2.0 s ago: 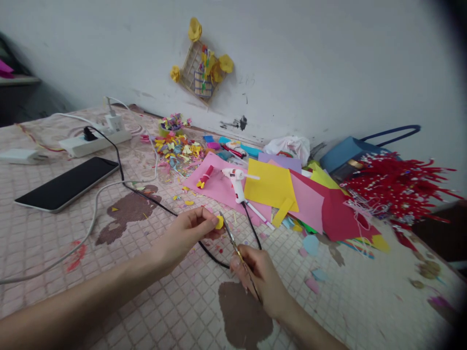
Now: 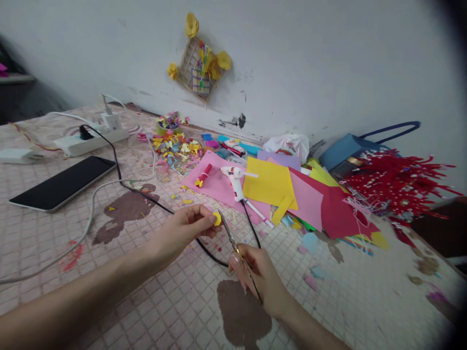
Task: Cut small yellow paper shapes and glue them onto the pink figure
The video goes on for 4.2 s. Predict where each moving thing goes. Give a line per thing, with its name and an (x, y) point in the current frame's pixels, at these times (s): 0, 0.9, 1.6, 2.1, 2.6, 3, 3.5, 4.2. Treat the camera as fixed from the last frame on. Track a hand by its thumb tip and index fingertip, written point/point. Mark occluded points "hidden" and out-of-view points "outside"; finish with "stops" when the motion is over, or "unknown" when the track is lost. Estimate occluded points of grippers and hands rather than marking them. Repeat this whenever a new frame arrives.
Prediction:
gold-handled scissors: (237, 251) (237, 251) (244, 239) (245, 240) (246, 237) (241, 236) (247, 233) (248, 234)
small yellow paper shape: (217, 219) (217, 220) (221, 231) (224, 240) (224, 241) (226, 252) (228, 243) (225, 233)
left hand: (219, 218)/(213, 224) (219, 219)/(212, 225) (226, 230)/(217, 236) (228, 239)/(220, 243) (227, 239)/(222, 243) (226, 248)/(230, 241) (232, 244)/(229, 250) (227, 235)/(221, 240)
right hand: (226, 258)/(235, 274) (225, 257)/(237, 275) (231, 246)/(234, 254) (232, 246)/(236, 256) (234, 243)/(235, 253) (230, 248)/(231, 251) (234, 240)/(235, 251) (241, 238)/(246, 256)

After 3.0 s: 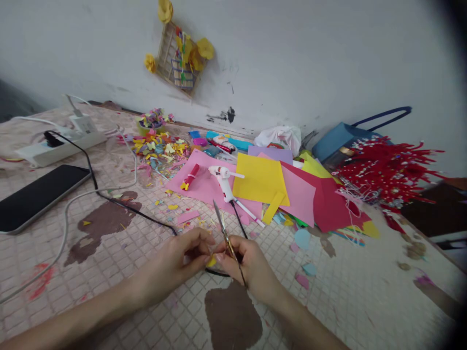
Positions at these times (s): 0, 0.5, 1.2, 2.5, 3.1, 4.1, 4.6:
gold-handled scissors: (228, 242) (232, 241) (233, 241) (231, 255) (230, 259) stops
small yellow paper shape: (212, 262) (212, 253) (208, 242) (207, 228) (205, 230) stops
left hand: (211, 258)/(216, 249) (216, 255)/(213, 260) (210, 245)/(204, 250) (208, 229)/(202, 235) (207, 232)/(200, 236) stops
right hand: (216, 257)/(217, 260) (218, 250)/(221, 261) (225, 248)/(232, 265) (223, 264)/(233, 279) (222, 266)/(235, 282) (223, 267)/(240, 284) (223, 268)/(241, 284)

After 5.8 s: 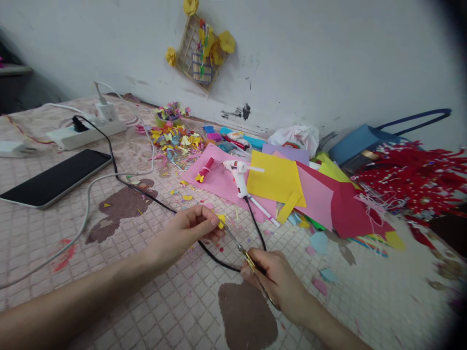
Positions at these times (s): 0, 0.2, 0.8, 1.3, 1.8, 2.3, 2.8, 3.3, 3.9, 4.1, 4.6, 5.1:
small yellow paper shape: (221, 221) (221, 221) (221, 222) (221, 222) (221, 222) (221, 221) (222, 224) (222, 224) (221, 224) (221, 223) (223, 229) (221, 231)
left hand: (220, 220)/(215, 226) (221, 220)/(216, 227) (221, 220)/(214, 226) (222, 221)/(215, 229) (224, 224)/(217, 230) (223, 223)/(217, 229) (223, 224)/(219, 232) (223, 223)/(218, 230) (221, 222)/(215, 228) (220, 221)/(216, 227) (224, 228)/(218, 233) (224, 228)/(217, 233)
right hand: (236, 269)/(257, 279) (237, 268)/(258, 281) (239, 268)/(258, 282) (238, 268)/(259, 283) (238, 267)/(256, 284) (236, 268)/(252, 285) (234, 273)/(253, 286) (236, 269)/(249, 286) (236, 268)/(250, 287) (237, 268)/(250, 287) (237, 269)/(252, 286) (235, 275)/(256, 291)

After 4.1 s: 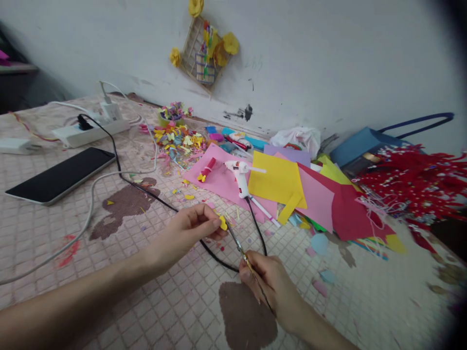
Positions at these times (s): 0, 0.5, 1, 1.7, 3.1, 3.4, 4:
gold-handled scissors: (245, 259) (246, 260) (247, 261) (250, 264) (253, 266) stops
small yellow paper shape: (223, 223) (225, 229) (223, 230) (220, 234) (220, 237) stops
left hand: (222, 220)/(218, 227) (226, 227)/(219, 232) (226, 228)/(219, 233) (223, 231)/(216, 235) (223, 235)/(216, 240) stops
right hand: (238, 268)/(251, 286) (238, 268)/(252, 285) (236, 274)/(256, 290) (254, 274)/(257, 294) (250, 273)/(262, 294) (255, 277)/(263, 296) (250, 272)/(261, 293)

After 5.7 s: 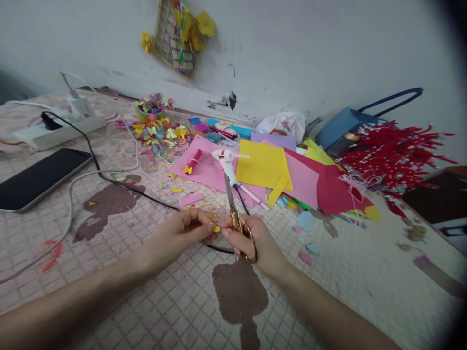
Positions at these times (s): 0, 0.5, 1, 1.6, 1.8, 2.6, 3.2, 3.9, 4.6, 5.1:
gold-handled scissors: (236, 219) (237, 217) (232, 227) (230, 231) (231, 230) (239, 217) stops
left hand: (217, 227)/(211, 233) (220, 233)/(214, 236) (218, 235)/(213, 240) (221, 233)/(219, 239) (221, 234)/(217, 238) (221, 238)/(216, 242) (220, 248)/(221, 230) (220, 233)/(217, 231) (222, 234)/(215, 237) (222, 236)/(214, 240)
right hand: (223, 230)/(222, 236) (223, 229)/(225, 237) (221, 236)/(221, 239) (224, 235)/(231, 243) (223, 236)/(231, 243) (225, 226)/(229, 239) (225, 229)/(228, 236) (220, 237)/(223, 242) stops

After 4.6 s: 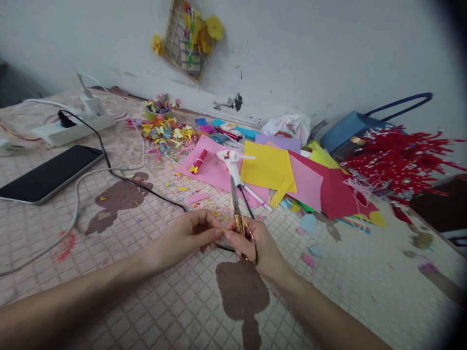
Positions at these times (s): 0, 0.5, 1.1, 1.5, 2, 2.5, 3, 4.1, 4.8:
gold-handled scissors: (239, 220) (241, 219) (242, 219) (244, 218) (233, 238) (231, 237) (231, 237) (238, 239) (241, 240)
small yellow paper shape: (223, 231) (223, 230) (223, 229) (220, 224) (211, 206) (209, 204) (209, 205) (210, 211) (209, 212)
left hand: (227, 232)/(219, 235) (226, 234)/(218, 237) (224, 229)/(218, 234) (222, 225)/(215, 230) (211, 207)/(207, 213) (211, 205)/(205, 212) (211, 205)/(205, 212) (212, 209)/(206, 215) (212, 211)/(205, 215)
right hand: (225, 233)/(227, 240) (228, 228)/(228, 237) (226, 230)/(226, 234) (231, 227)/(233, 240) (230, 242)/(231, 262) (228, 242)/(234, 262) (224, 242)/(234, 260) (235, 243)/(240, 266) (236, 242)/(251, 264)

